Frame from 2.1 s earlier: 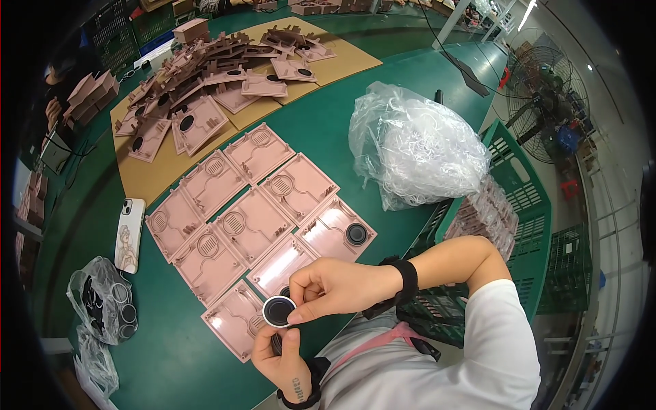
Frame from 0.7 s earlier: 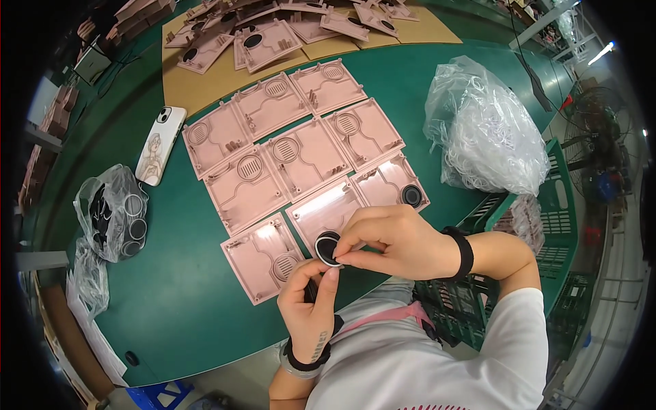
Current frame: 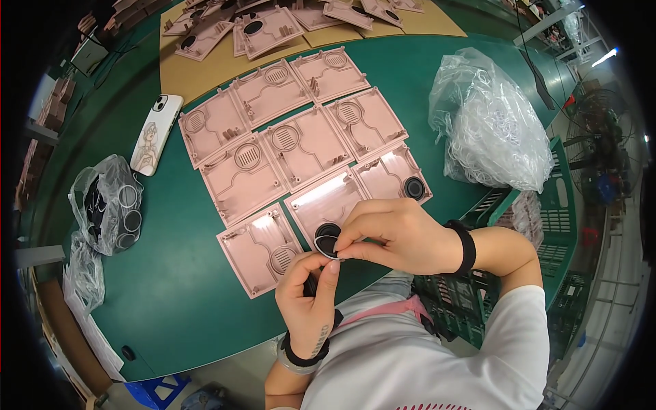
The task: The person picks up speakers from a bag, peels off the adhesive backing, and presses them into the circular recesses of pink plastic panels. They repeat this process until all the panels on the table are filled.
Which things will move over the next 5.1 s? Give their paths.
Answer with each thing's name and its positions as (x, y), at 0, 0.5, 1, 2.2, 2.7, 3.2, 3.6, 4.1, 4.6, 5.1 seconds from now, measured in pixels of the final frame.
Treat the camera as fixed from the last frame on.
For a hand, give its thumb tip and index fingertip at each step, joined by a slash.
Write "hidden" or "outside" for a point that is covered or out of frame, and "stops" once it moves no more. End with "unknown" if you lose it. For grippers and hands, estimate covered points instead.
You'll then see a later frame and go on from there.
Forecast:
black round speaker disc: (328, 246) (327, 246) (323, 245) (320, 263) (286, 263) (288, 261) (287, 258) (286, 258) (278, 262) (278, 262)
small stack of black speaker discs: (310, 285) (309, 285) (313, 285) (306, 318) hidden hidden hidden hidden (312, 309) (317, 270)
left hand: (336, 263)/(331, 260) (335, 265)/(328, 265) (335, 263)/(328, 263) (330, 302)/(330, 298) (316, 303)/(294, 288) (318, 302)/(293, 282) (314, 300)/(285, 271) (295, 287)/(272, 257) (244, 290)/(299, 241) (269, 250)/(318, 211)
right hand: (350, 255)/(345, 246) (349, 261)/(344, 253) (350, 259)/(344, 248) (340, 261)/(335, 251) (297, 259)/(299, 251) (299, 257)/(301, 250) (321, 258)/(291, 242) (332, 265)/(297, 244) (335, 300)/(315, 287) (341, 287)/(337, 266)

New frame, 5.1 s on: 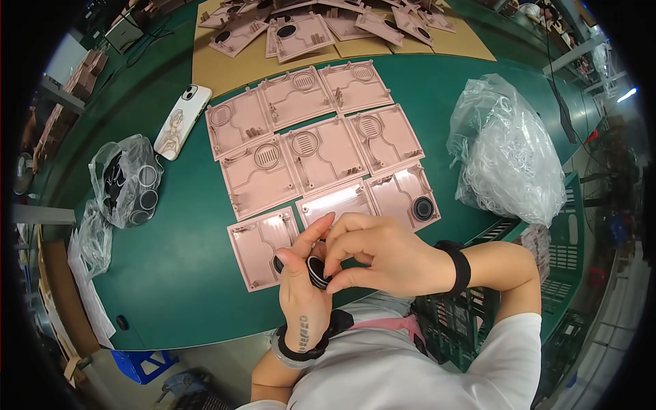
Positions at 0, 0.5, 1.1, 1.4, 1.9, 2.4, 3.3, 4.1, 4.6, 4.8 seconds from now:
black round speaker disc: (318, 272) (313, 263) (325, 233) (328, 241) (335, 238) (337, 237) (333, 239) (328, 240) (335, 246) (340, 248)
small stack of black speaker discs: (316, 274) (308, 267) (309, 289) (299, 277) (308, 277) (309, 281) (308, 284) (312, 285) stops
left hand: (273, 247)/(325, 218) (318, 250)/(324, 214) (302, 250)/(325, 248) (314, 256)/(320, 251) (333, 257)/(330, 255) (334, 259)/(335, 257) (335, 262)/(332, 260) (335, 260)/(332, 261) (335, 266)/(329, 272) (337, 266)/(333, 273)
right hand: (336, 292)/(335, 272) (337, 266)/(333, 255) (372, 240)/(352, 230) (367, 235)/(353, 226) (353, 255)/(349, 244) (355, 254)/(352, 243) (355, 257)/(351, 247) (353, 257)/(349, 245) (358, 240)/(357, 224) (348, 235)/(342, 208)

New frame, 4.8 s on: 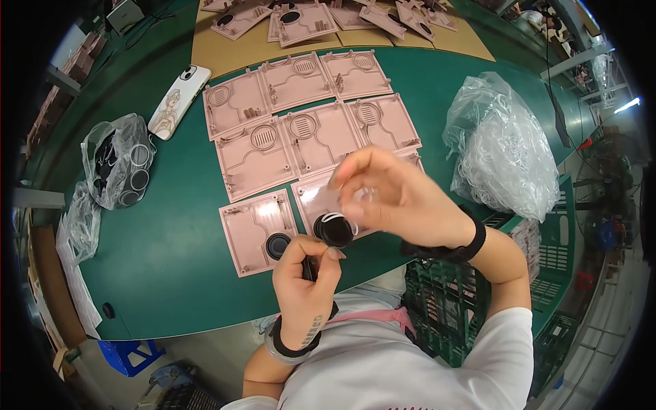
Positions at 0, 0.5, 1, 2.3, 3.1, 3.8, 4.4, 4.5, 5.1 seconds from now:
black round speaker disc: (336, 232) (334, 228) (373, 112) (365, 117) (367, 116) (366, 116) (369, 112) stops
small stack of black speaker discs: (310, 269) (303, 263) hidden hidden hidden hidden (252, 291) (257, 274) (304, 186)
left hand: (333, 250)/(328, 257) (327, 247)/(333, 241) (373, 272)/(364, 233) (314, 355)/(297, 330) outside outside (236, 246)/(265, 251) (236, 229)/(278, 228) (328, 155)/(340, 143)
right hand: (347, 215)/(341, 188) (365, 216)/(365, 203) (381, 107)/(384, 108) (372, 116)/(379, 109) (358, 117)/(371, 111) (359, 116)/(374, 111) (361, 136)/(361, 127) (328, 236)/(325, 215) (330, 206)/(329, 188)

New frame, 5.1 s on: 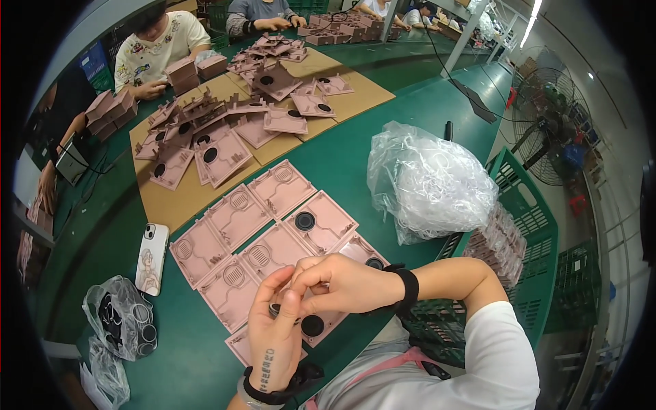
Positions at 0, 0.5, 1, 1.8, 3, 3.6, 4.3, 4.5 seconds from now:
black round speaker disc: (280, 310) (289, 244) (282, 259) (292, 265) (289, 269) (287, 273) stops
left hand: (282, 286)/(288, 268) (262, 276)/(284, 269) (274, 279)/(288, 278) (295, 284)/(296, 279) (295, 286)/(294, 285) (296, 288)/(292, 292) stops
right hand: (301, 316)/(295, 304) (305, 247)/(302, 244) (306, 272)/(305, 263) (310, 280)/(307, 270) (310, 281)/(305, 273) stops

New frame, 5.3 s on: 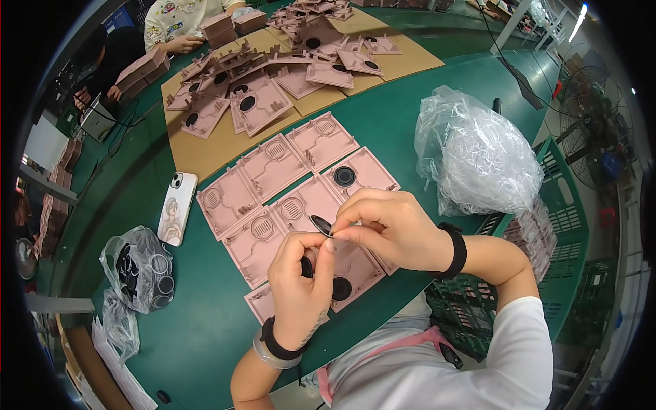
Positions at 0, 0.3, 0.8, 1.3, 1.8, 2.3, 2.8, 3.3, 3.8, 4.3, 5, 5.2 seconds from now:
black round speaker disc: (322, 225) (320, 222) (320, 221) (322, 224) (321, 221) (322, 223) (328, 229) (341, 229) (334, 194) (298, 202) stops
left hand: (330, 244)/(324, 247) (326, 241)/(322, 243) (325, 242)/(319, 246) (328, 245)/(323, 246) (329, 244)/(321, 245) (328, 244)/(319, 247) (327, 245)/(323, 247) (328, 242)/(327, 245) (357, 271)/(357, 250) (311, 259)/(303, 238) stops
right hand: (345, 238)/(342, 228) (345, 235)/(340, 227) (343, 242)/(338, 232) (344, 241)/(341, 232) (342, 240)/(340, 230) (341, 238)/(340, 228) (342, 226)/(332, 210) (375, 232)/(367, 217) (346, 196)/(348, 182) (301, 197)/(303, 192) stops

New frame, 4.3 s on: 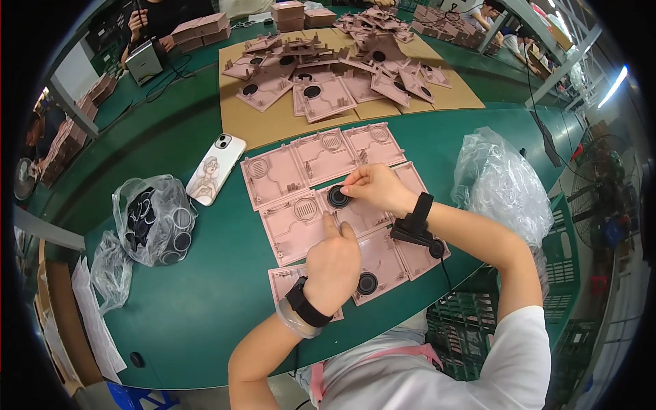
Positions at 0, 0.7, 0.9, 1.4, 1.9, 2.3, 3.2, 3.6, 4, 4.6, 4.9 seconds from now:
black round speaker disc: hidden hidden hidden hidden hidden hidden (366, 210) (365, 204) (366, 203) (374, 198) (370, 194)
small stack of black speaker discs: hidden hidden hidden hidden hidden (335, 210) (360, 210) (359, 205) (360, 206) (356, 233) (352, 240)
left hand: (342, 252)/(339, 229) (345, 251)/(339, 233) (345, 251)/(339, 232) (346, 252)/(340, 231) (345, 252)/(340, 229) (350, 212)/(344, 184) (341, 196)/(360, 191) (358, 204)/(357, 185) (351, 199)/(359, 188) (355, 203)/(369, 215) (362, 211)/(364, 210)
right hand: (343, 192)/(345, 188) (344, 194)/(348, 191) (345, 194)/(348, 190) (346, 198)/(346, 186) (348, 197)/(345, 189) (361, 191)/(357, 182) (379, 225)/(380, 216) (381, 218)/(378, 211) (383, 207)/(381, 207) (390, 204)/(395, 196) (388, 215)/(390, 206)

